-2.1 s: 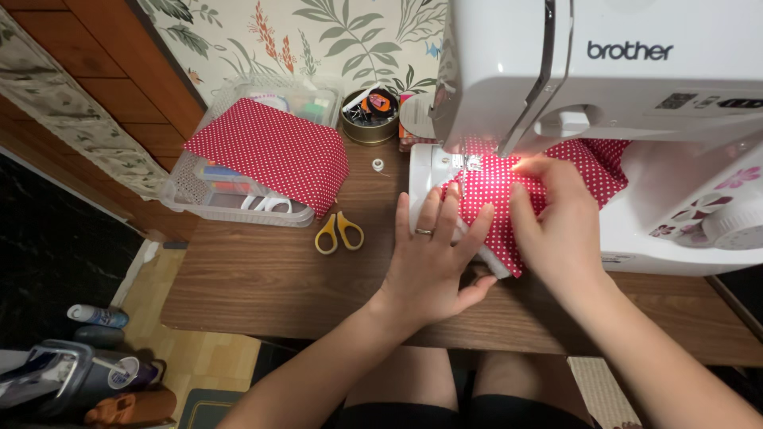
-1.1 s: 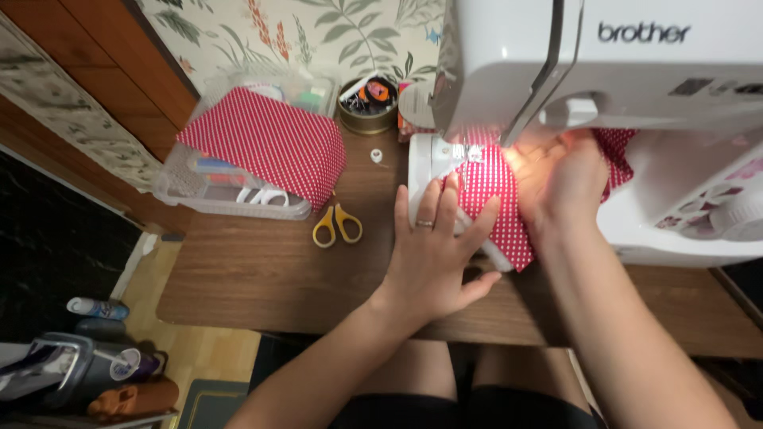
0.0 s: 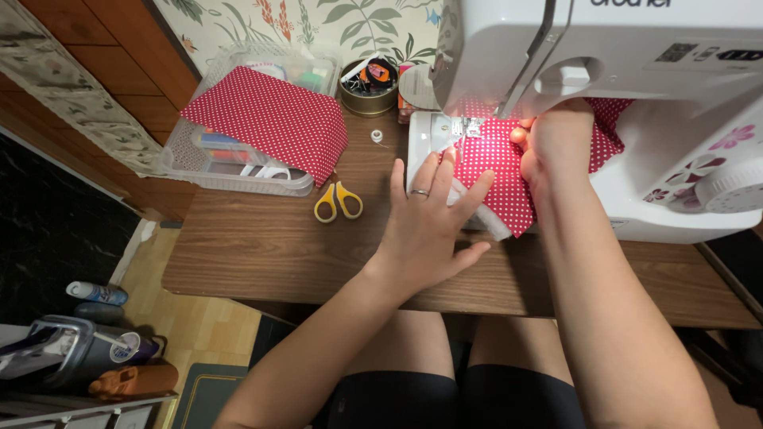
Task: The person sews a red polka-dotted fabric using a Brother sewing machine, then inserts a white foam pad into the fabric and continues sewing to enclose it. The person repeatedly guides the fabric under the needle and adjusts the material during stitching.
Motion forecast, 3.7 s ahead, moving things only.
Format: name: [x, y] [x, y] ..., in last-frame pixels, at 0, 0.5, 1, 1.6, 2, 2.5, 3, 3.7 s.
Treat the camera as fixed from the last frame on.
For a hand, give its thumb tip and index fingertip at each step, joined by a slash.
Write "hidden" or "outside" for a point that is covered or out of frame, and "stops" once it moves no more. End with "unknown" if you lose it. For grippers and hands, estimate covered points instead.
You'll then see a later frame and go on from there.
left hand: [486, 247]/[490, 173] [484, 246]/[486, 171] [482, 250]/[486, 173] [482, 252]/[492, 174] [481, 248]/[490, 174] [479, 247]/[488, 172] [479, 247]/[488, 171] [468, 248]/[462, 160]
right hand: [544, 90]/[538, 88] [537, 95]/[524, 87] [578, 72]/[558, 75] [564, 63]/[548, 78] [561, 81]/[531, 87] [550, 75]/[544, 72] [537, 83]/[525, 87] [549, 105]/[534, 102]

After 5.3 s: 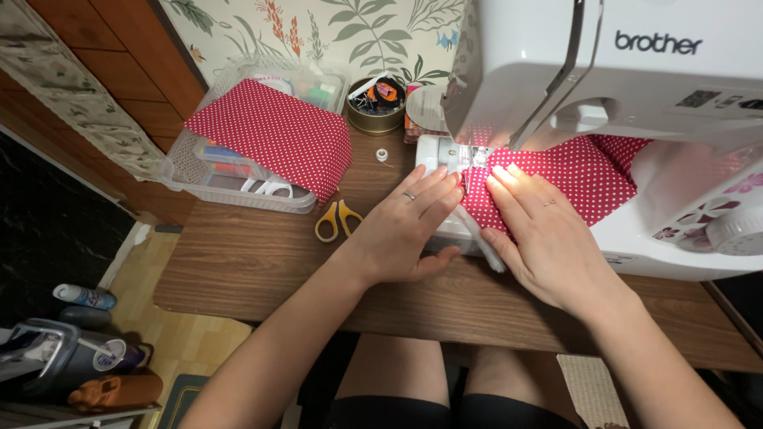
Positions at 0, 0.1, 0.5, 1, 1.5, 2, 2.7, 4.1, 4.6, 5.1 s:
red polka-dot fabric with white padding and pink clip: [540, 187] [540, 186] [541, 186] [539, 185] [538, 182] [537, 178] [539, 172] [534, 162] stops
left hand: [454, 250]/[458, 190] [455, 249]/[459, 190] [455, 251]/[458, 190] [456, 253]/[458, 188] [457, 255]/[458, 186] [460, 254]/[456, 189] [462, 253]/[457, 189] [464, 243]/[456, 173] [464, 237]/[456, 167] [465, 233]/[458, 163]
right hand: [485, 231]/[494, 178] [484, 231]/[494, 178] [485, 230]/[493, 178] [488, 231]/[493, 178] [497, 237]/[485, 188] [500, 236]/[488, 192] [502, 236]/[485, 197] [487, 230]/[488, 190] [490, 222]/[488, 187] [497, 220]/[497, 190]

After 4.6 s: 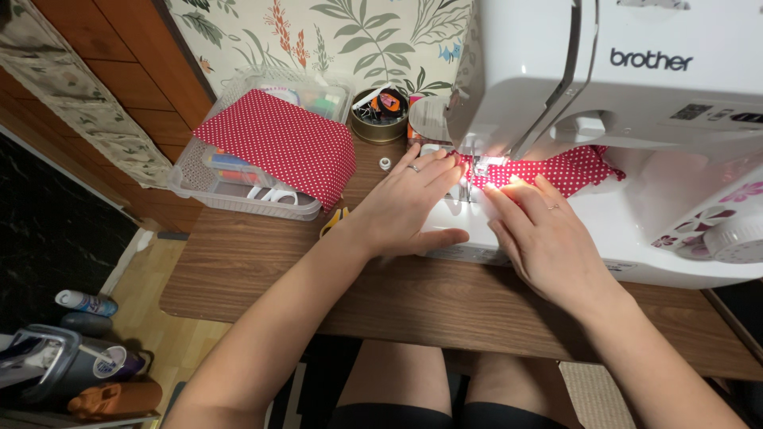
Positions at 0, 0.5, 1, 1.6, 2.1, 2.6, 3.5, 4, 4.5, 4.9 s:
red polka-dot fabric with white padding and pink clip: [533, 166] [533, 165] [531, 163] [529, 162] [525, 162] [519, 163] [507, 167] [509, 165] [509, 169] [513, 164]
left hand: [466, 239]/[459, 172] [467, 236]/[460, 168] [468, 233]/[461, 171] [467, 227]/[461, 164] [468, 225]/[461, 158] [470, 219]/[460, 158] [443, 174]/[451, 157] [449, 100]/[455, 105] [459, 90]/[467, 94] [463, 85]/[472, 83]
right hand: [491, 225]/[489, 191] [498, 224]/[499, 194] [502, 221]/[498, 194] [504, 218]/[502, 189] [514, 212]/[510, 186] [518, 207]/[517, 182] [529, 196]/[520, 172] [572, 125]/[551, 141] [556, 115]/[535, 143] [557, 112]/[545, 134]

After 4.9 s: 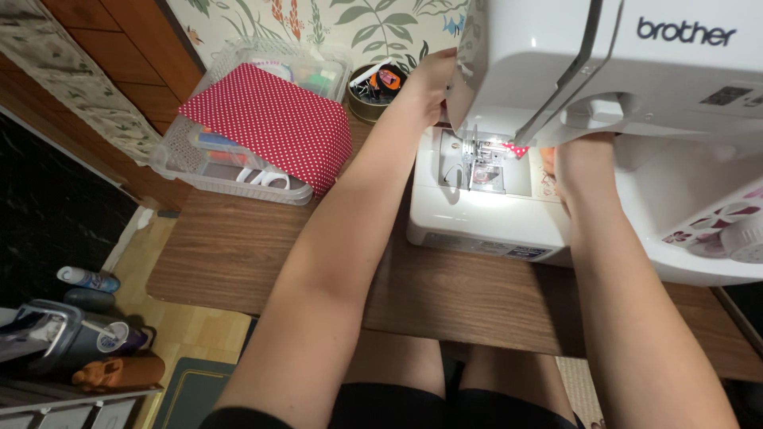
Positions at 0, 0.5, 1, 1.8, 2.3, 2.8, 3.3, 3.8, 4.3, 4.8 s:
red polka-dot fabric with white padding and pink clip: [515, 148] [413, 101] [336, 111] [309, 195] [392, 338] [326, 295] [326, 277] [524, 325] [578, 329] [525, 309]
left hand: [464, 62]/[474, 59] [389, 84]/[397, 66] [337, 153]/[344, 152] [255, 231]/[267, 182] outside/[344, 416] [220, 320]/[236, 308] [213, 285]/[231, 270] [532, 409]/[560, 400] [510, 388]/[553, 303] [446, 263]/[476, 220]
right hand: [565, 92]/[551, 117] [585, 127]/[563, 134] [432, 227]/[450, 200] [384, 247]/[377, 212] [462, 274]/[453, 247] [447, 274]/[437, 241] [460, 270]/[460, 223] [561, 226]/[577, 210] [562, 250]/[570, 238] [514, 226]/[506, 184]

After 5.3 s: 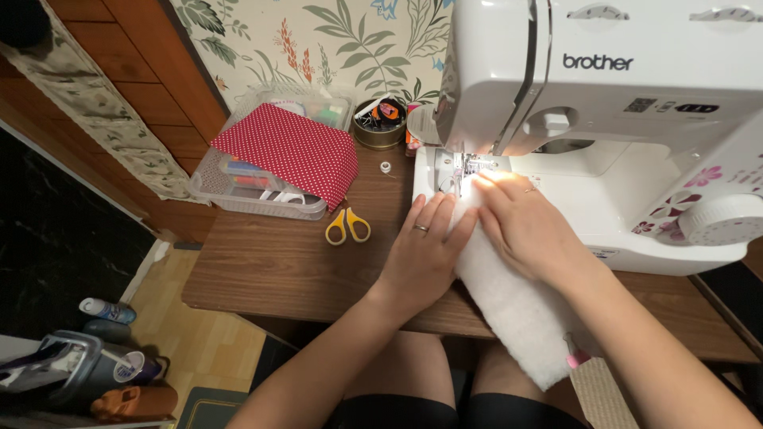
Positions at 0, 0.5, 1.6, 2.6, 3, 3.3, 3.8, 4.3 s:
red polka-dot fabric with white padding and pink clip: [510, 276] [521, 276] [548, 251] [521, 223] [522, 227] [526, 237] [517, 227] [518, 236]
left hand: [455, 247]/[473, 209] [463, 234]/[474, 204] [477, 234]/[511, 203] [547, 287]/[548, 242] [468, 258]/[484, 228] [450, 250]/[468, 227] [459, 247]/[475, 206] [472, 240]/[480, 200]
right hand: [483, 213]/[481, 183] [497, 195]/[516, 175] [639, 278]/[680, 277] [513, 196]/[538, 163] [510, 207]/[502, 170] [499, 212]/[484, 190] [555, 136]/[530, 140] [492, 179]/[512, 157]

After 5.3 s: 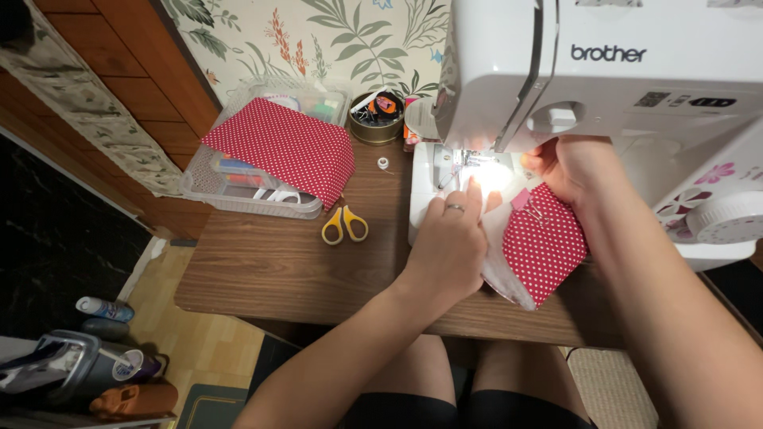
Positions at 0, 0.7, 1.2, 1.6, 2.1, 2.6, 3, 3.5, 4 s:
left hand: [474, 247]/[472, 228] [475, 248]/[469, 234] [458, 254]/[472, 201] [447, 249]/[459, 215] [448, 205]/[448, 188] [439, 187]/[433, 185] [443, 191]/[441, 176] [408, 202]/[405, 175] [445, 251]/[460, 210]
right hand: [550, 98]/[539, 111] [528, 134]/[529, 132] [519, 187]/[517, 174] [475, 258]/[482, 189] [479, 281]/[494, 173] [484, 273]/[493, 171] [485, 272]/[485, 183] [485, 272]/[482, 189] [486, 270]/[482, 191]

